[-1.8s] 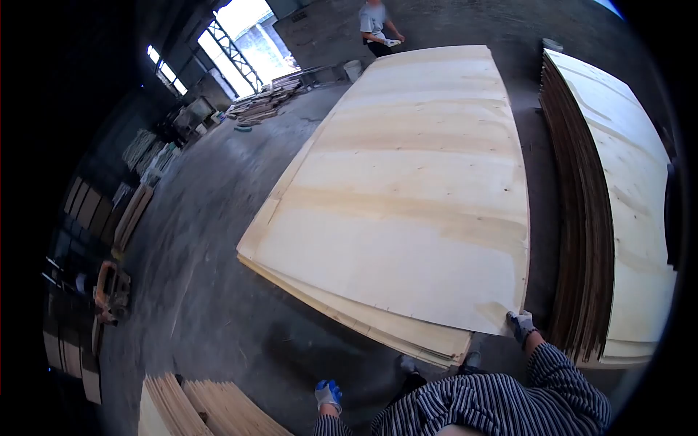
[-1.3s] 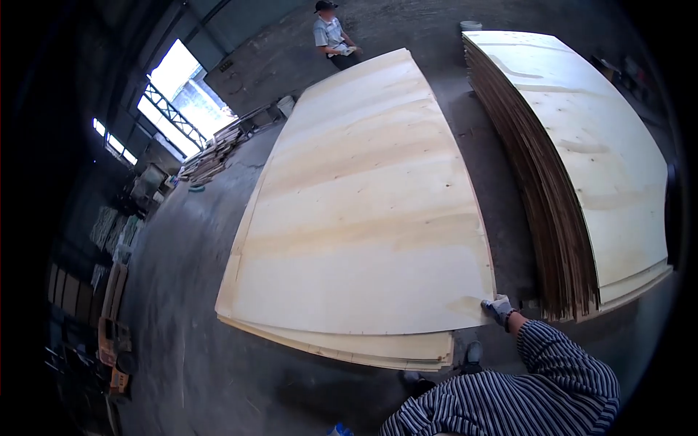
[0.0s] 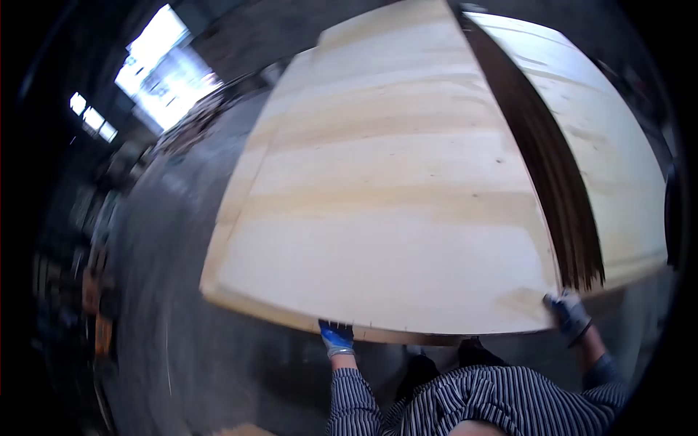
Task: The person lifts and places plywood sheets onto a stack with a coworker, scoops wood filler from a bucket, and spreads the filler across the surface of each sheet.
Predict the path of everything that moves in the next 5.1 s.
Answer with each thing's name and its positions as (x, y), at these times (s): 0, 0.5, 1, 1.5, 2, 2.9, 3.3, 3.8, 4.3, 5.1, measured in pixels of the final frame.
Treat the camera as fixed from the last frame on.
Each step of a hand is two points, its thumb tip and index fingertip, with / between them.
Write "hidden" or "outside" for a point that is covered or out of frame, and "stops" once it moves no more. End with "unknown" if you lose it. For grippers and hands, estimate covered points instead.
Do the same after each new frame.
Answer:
large pale plywood sheet: (387, 153) (455, 122) (464, 16) (617, 105) (624, 172) (622, 201) (635, 233) stops
putty scraper with wood filler: hidden hidden hidden hidden hidden (551, 366) (553, 369) (552, 376) (521, 434) (509, 431)
left hand: (319, 317)/(327, 308) (414, 257)/(397, 235) unknown
right hand: (547, 298)/(546, 299) (587, 276)/(583, 283) (563, 279)/(555, 291) (570, 275)/(561, 276) (593, 263)/(583, 256) (553, 376)/(553, 363) (552, 380)/(558, 368) (550, 387)/(555, 376) outside/(522, 435) (510, 433)/(504, 434)

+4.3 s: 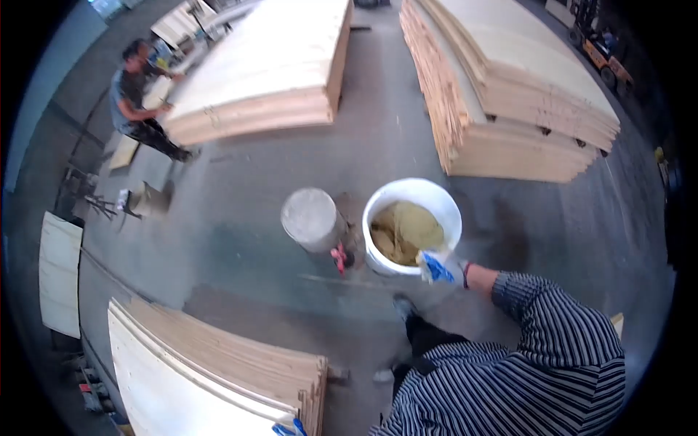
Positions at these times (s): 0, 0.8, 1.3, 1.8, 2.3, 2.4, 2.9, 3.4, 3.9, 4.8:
putty scraper with wood filler: (425, 265) (390, 233) (399, 245) (392, 259) (386, 256) (393, 251) (347, 328) (221, 424) (223, 404) outside
left hand: (295, 422)/(276, 424) (285, 423)/(274, 427) (285, 422)/(275, 425) (282, 427)/(273, 430) (291, 417)/(282, 418) (294, 408)/(284, 408) outside outside outside outside
right hand: (423, 252)/(420, 260) (389, 231)/(393, 228) (403, 236)/(403, 233) (393, 256)/(392, 252) (393, 247)/(389, 246) (402, 252)/(397, 245) (360, 323)/(348, 317) (222, 418)/(215, 417) (215, 398)/(214, 395) outside

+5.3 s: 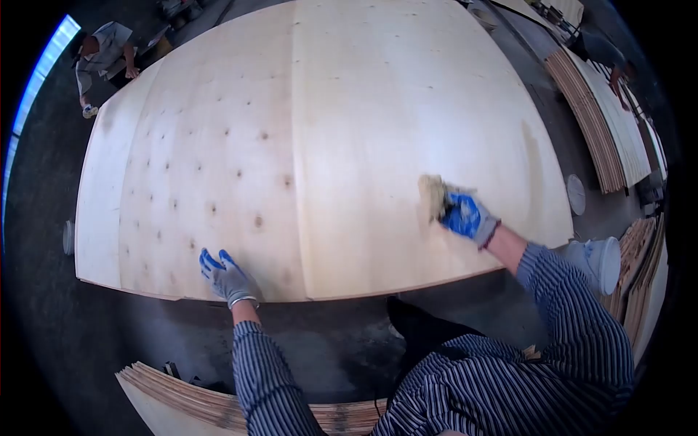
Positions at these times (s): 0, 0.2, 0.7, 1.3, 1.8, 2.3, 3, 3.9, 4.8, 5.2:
putty scraper with wood filler: (435, 198) (359, 102) (287, 98) (300, 290) (297, 184) (268, 299) (188, 298) (144, 157) (111, 287) (135, 221)
left hand: (220, 253)/(205, 251) (215, 255)/(197, 253) (211, 252)/(194, 249) (206, 248)/(192, 241) (180, 251)/(166, 248) (176, 255)/(163, 251) (138, 350)/(133, 345) (99, 261)/(94, 257) (91, 274)/(90, 269) (110, 338)/(109, 334)
right hand: (447, 194)/(433, 184) (367, 93)/(357, 86) (286, 91)/(291, 88) (312, 298)/(304, 290) (296, 182)/(300, 176) (272, 304)/(269, 295) (187, 292)/(186, 285) (142, 151)/(145, 150) (113, 288)/(111, 285) (133, 214)/(134, 210)

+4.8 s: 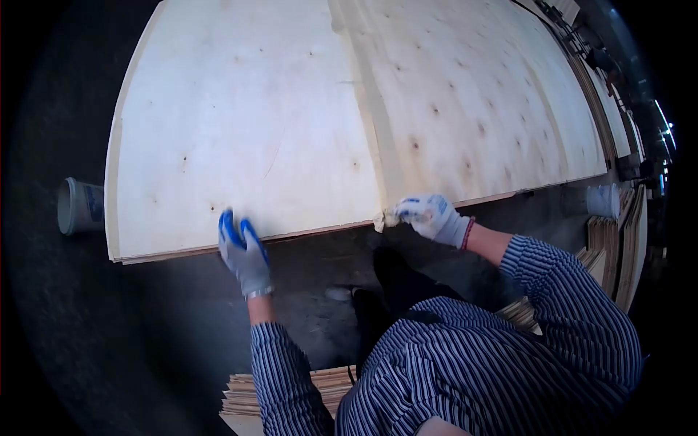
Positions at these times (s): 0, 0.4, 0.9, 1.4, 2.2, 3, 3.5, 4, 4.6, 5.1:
putty scraper with wood filler: (388, 219) (383, 112) (385, 219) (317, 360) (268, 328) (265, 322) (283, 345) (270, 412) (314, 269) (318, 212)
left hand: (243, 223)/(231, 213) (265, 358)/(253, 353) (277, 361)/(265, 355) (339, 427)/(328, 429) (426, 284)/(419, 287) (417, 191)/(415, 196) (479, 204)/(489, 209) (481, 250)/(500, 253) (478, 254)/(497, 258) (483, 259)/(501, 260)
right hand: (407, 217)/(399, 212) (389, 100)/(389, 95) (390, 213)/(381, 204) (311, 358)/(297, 357) (262, 323)/(264, 332) (255, 324)/(263, 330) (271, 346)/(284, 358) (261, 421)/(262, 426) (299, 255)/(306, 266) (306, 208)/(301, 228)

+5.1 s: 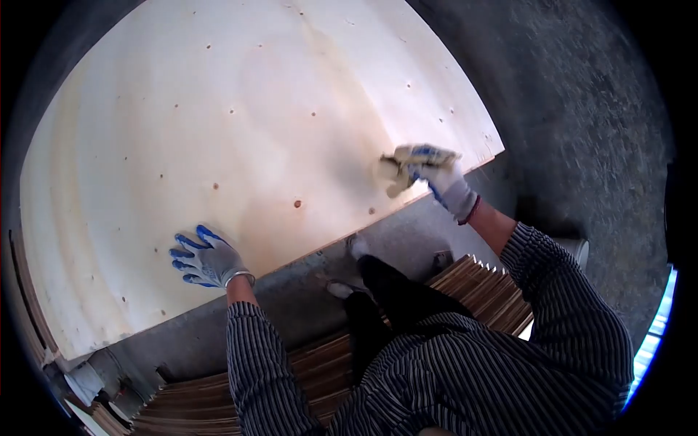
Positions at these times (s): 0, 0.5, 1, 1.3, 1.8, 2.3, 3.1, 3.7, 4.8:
putty scraper with wood filler: (397, 171) (310, 119) (247, 258) (210, 221) (147, 287) (89, 171) (122, 341) (105, 241) (78, 321)
left hand: (199, 228)/(175, 239) (197, 226)/(174, 234) (181, 254)/(162, 248) (131, 355)/(123, 347) (84, 327)/(78, 326) (87, 313)/(82, 318) (89, 314)/(83, 315) (84, 321)/(77, 320) (68, 330)/(64, 328)
right hand: (410, 166)/(403, 151) (312, 113)/(309, 108) (259, 261)/(250, 250) (206, 212)/(207, 203) (141, 278)/(146, 275) (84, 164)/(88, 161) (130, 350)/(122, 344) (100, 233)/(103, 227) (74, 323)/(78, 313)

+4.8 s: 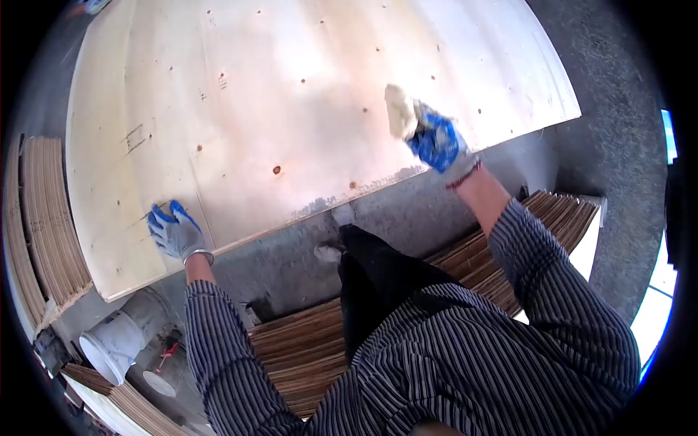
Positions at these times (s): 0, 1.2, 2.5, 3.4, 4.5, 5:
putty scraper with wood filler: (404, 113) (256, 231) (121, 181) (185, 152) (271, 170) (167, 256)
left hand: (175, 202)/(155, 203) (110, 239)/(102, 235) (105, 240)/(94, 241) (107, 243)/(95, 239) (108, 242)/(97, 238) (109, 249)/(97, 240)
right hand: (416, 109)/(403, 103) (263, 220)/(261, 206) (124, 191)/(124, 185) (187, 145)/(190, 139) (274, 167)/(277, 157) (168, 260)/(169, 249)

